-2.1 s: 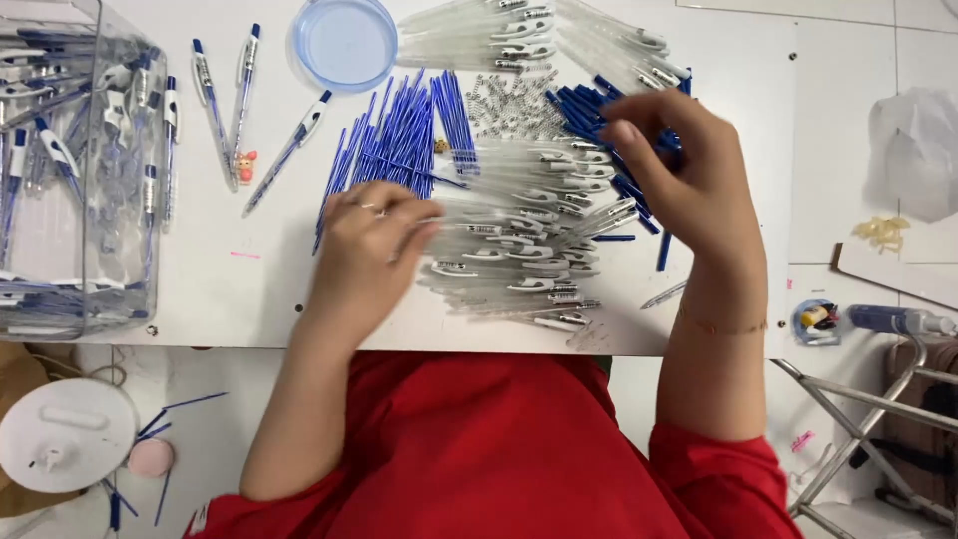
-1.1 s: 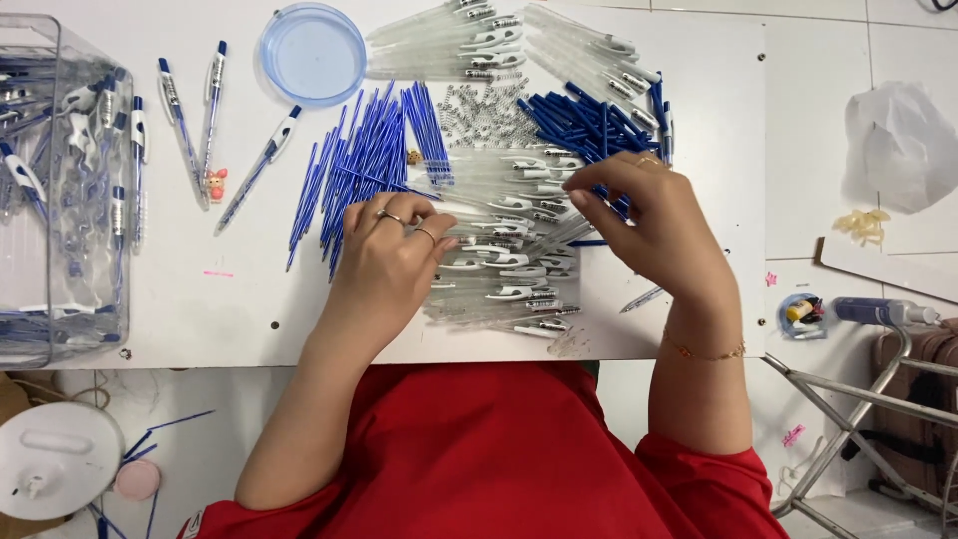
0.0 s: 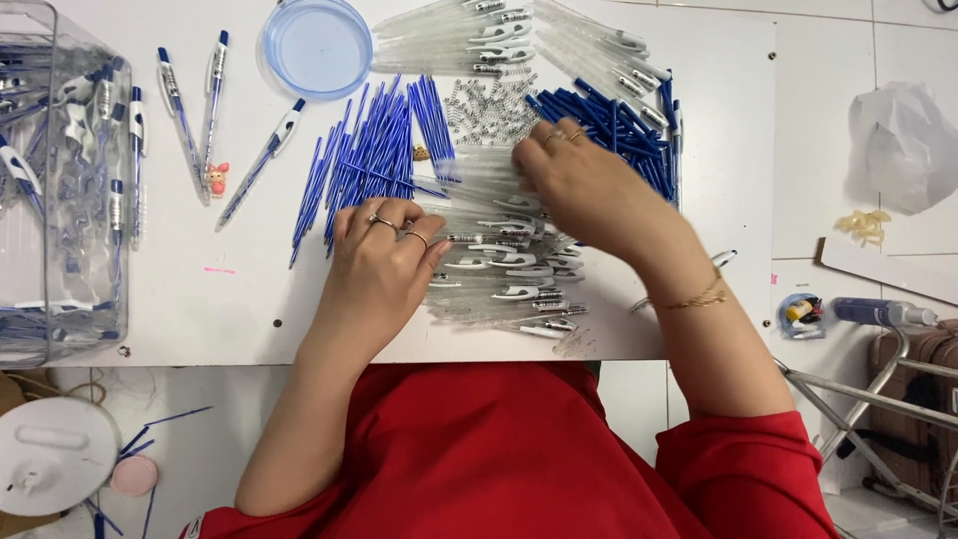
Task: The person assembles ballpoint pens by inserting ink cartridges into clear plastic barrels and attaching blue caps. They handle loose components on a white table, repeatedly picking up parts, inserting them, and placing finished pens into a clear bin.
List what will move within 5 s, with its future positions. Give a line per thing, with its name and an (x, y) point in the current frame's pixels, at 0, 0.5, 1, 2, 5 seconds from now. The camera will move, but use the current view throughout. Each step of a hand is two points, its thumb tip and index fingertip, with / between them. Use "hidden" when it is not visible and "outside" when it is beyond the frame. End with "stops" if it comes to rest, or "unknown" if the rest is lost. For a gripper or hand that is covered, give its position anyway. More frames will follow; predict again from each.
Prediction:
bunch of clear pen barrels: (498, 156) (611, 43) (601, 41) (601, 41) hidden
left hand: (446, 242)/(440, 230) (439, 245)/(436, 223) (468, 232)/(464, 205) (533, 359)/(529, 231) (521, 338)/(518, 247)
right hand: (531, 181)/(530, 169) (667, 77)/(651, 52) (563, 148)/(558, 126) (573, 167)/(547, 173) (491, 60)/(519, 93)

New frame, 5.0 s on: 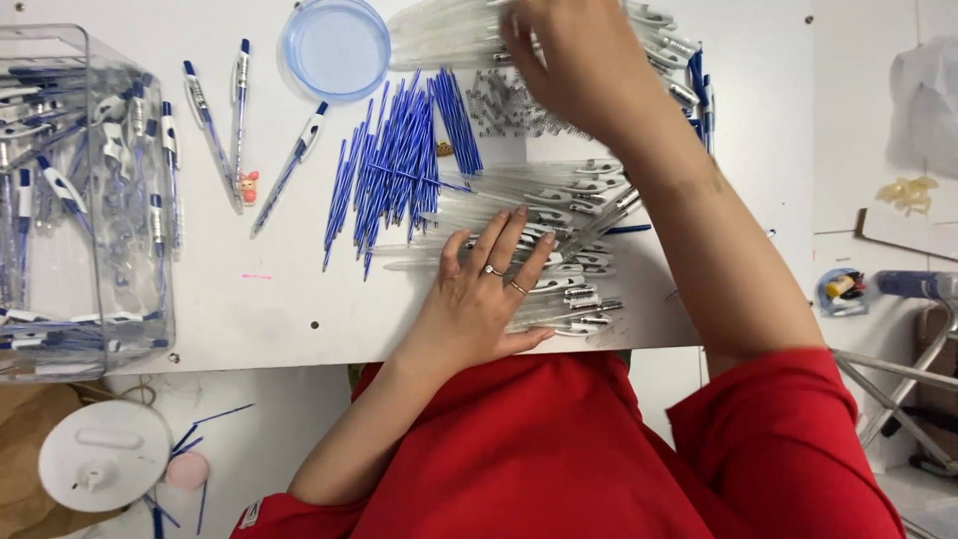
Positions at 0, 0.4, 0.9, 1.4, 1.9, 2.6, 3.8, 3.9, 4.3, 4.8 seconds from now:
bunch of clear pen barrels: (551, 171) (529, 162) (533, 164) (654, 29) (635, 25) (642, 28) (642, 28) (642, 28) (642, 28) hidden
right hand: (515, 51)/(544, 83) (555, 200)/(553, 170) (571, 180)/(571, 175) (736, 65)/(707, 57) (675, 44)/(682, 45) (561, 101)/(543, 71) (590, 93)/(558, 81) (585, 100)/(548, 91) (548, 110)/(546, 98) (549, 83)/(547, 84)

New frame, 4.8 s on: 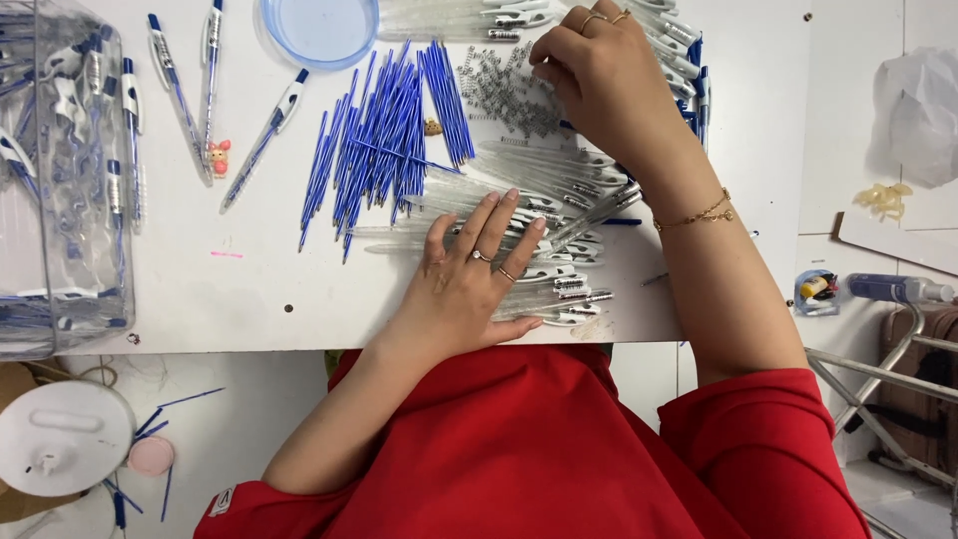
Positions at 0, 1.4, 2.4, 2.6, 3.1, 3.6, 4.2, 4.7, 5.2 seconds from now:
pile of small metal springs: (506, 90) (501, 88) (500, 88) (503, 86) (503, 94) (482, 91) (490, 104) (485, 108) (496, 110)
right hand: (543, 61)/(541, 62) (533, 122)/(519, 118) (513, 138)/(492, 94) (520, 132)/(487, 92) (510, 114)/(516, 104) (481, 109)/(495, 96) (511, 78)/(514, 72) (499, 89)/(488, 79) (562, 89)/(511, 75)

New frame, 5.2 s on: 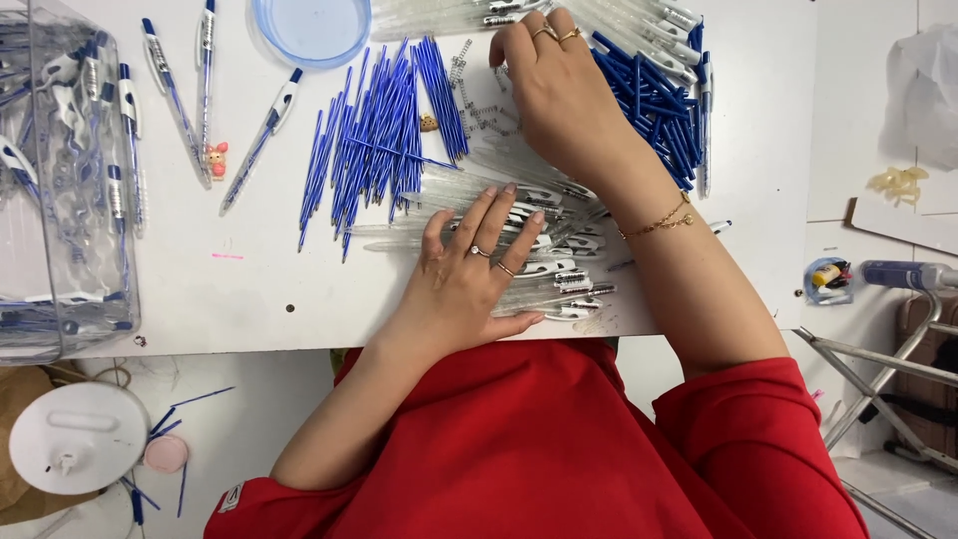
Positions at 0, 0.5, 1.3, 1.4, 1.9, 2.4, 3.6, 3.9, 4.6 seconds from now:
pile of small metal springs: (485, 99) (547, 106) stops
small metal spring: hidden hidden (493, 85) (492, 83) (510, 54) (519, 62) (512, 62) (517, 66) (520, 66)
left hand: (544, 310)/(538, 217) (544, 311)/(540, 217) (544, 311)/(540, 217) (545, 317)/(540, 216) (519, 103)/(511, 100) (526, 82)/(526, 87) (510, 77)/(505, 85) (514, 83)/(507, 83) (516, 85)/(509, 87)
right hand: (558, 77)/(506, 63) (549, 78)/(504, 67) (497, 72)/(505, 80) (499, 72)/(505, 74) (522, 45)/(527, 43) (525, 42)/(526, 52) (516, 53)/(529, 57) (535, 47)/(527, 74) (554, 43)/(525, 40)

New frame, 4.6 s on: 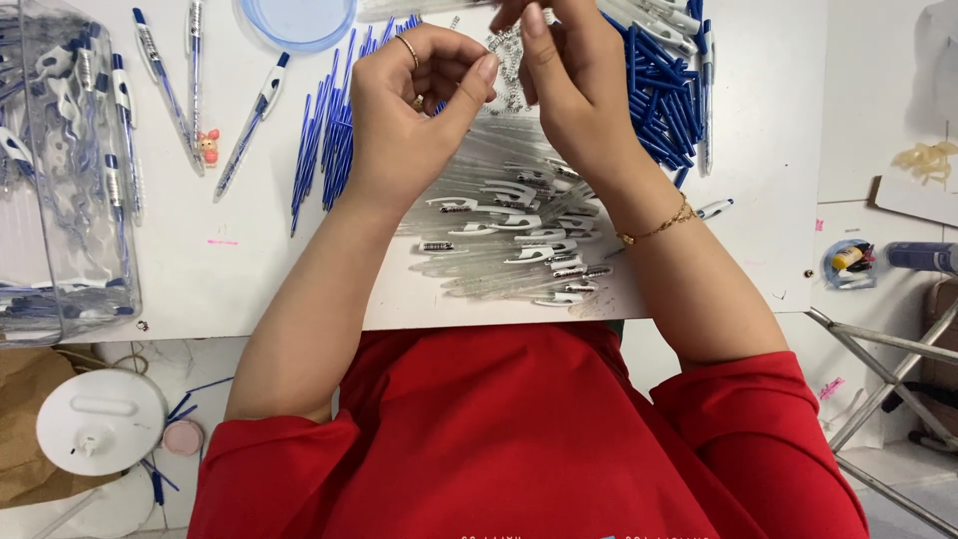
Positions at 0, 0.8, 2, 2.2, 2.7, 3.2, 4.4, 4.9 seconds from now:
left hand: (495, 63)/(487, 65) (493, 59)/(490, 64) (454, 26)/(436, 75) (457, 29)/(444, 49) (469, 94)/(476, 83) (445, 80)/(467, 80) (507, 77)/(495, 46) (495, 66)/(493, 71)
right hand: (527, 16)/(501, 15) (524, 7)/(530, 95) (517, 5)/(532, 82) (505, 24)/(533, 77) (538, 83)/(521, 62) (538, 79)/(526, 82) (501, 43)/(504, 45) (492, 51)/(503, 49)

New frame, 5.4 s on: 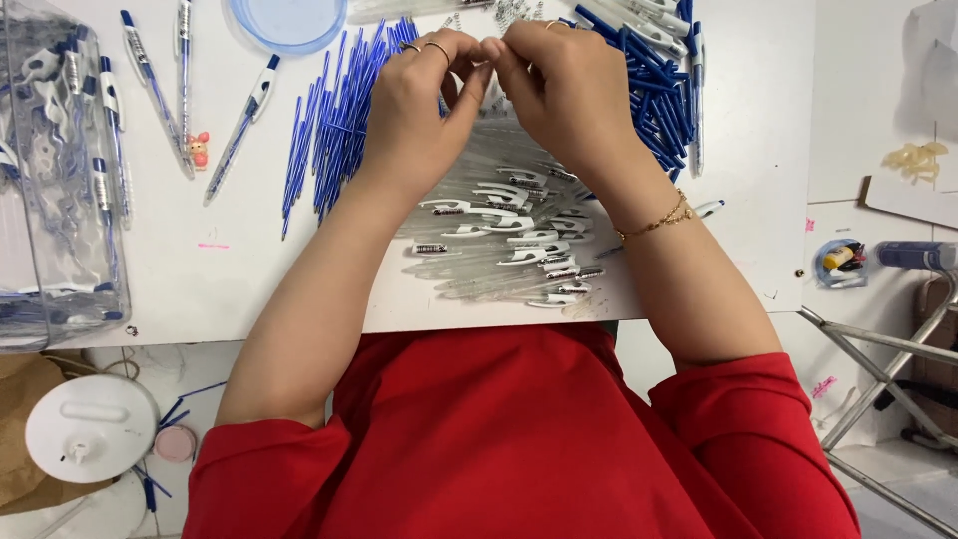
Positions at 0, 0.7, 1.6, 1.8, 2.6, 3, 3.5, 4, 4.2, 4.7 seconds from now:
tangled metal springs: (488, 55) (516, 35) hidden hidden hidden hidden hidden hidden hidden hidden
bunch of clear pen barrels: hidden (524, 125) (487, 132) (485, 129) (477, 128) (511, 111) (564, 62) (619, 9) (609, 0) outside
left hand: (486, 69)/(487, 63) (492, 106)/(498, 82) (458, 111)/(461, 97) (452, 106)/(460, 104) (403, 102)/(428, 109) (420, 109)/(453, 96) (491, 139)/(487, 119) (493, 141)/(507, 78) (332, 58)/outside (121, 156)/(86, 133)
right hand: (497, 45)/(532, 81) (527, 39)/(526, 40) (501, 124)/(484, 136) (495, 118)/(493, 129) (479, 132)/(485, 133) (505, 87)/(516, 94) unknown

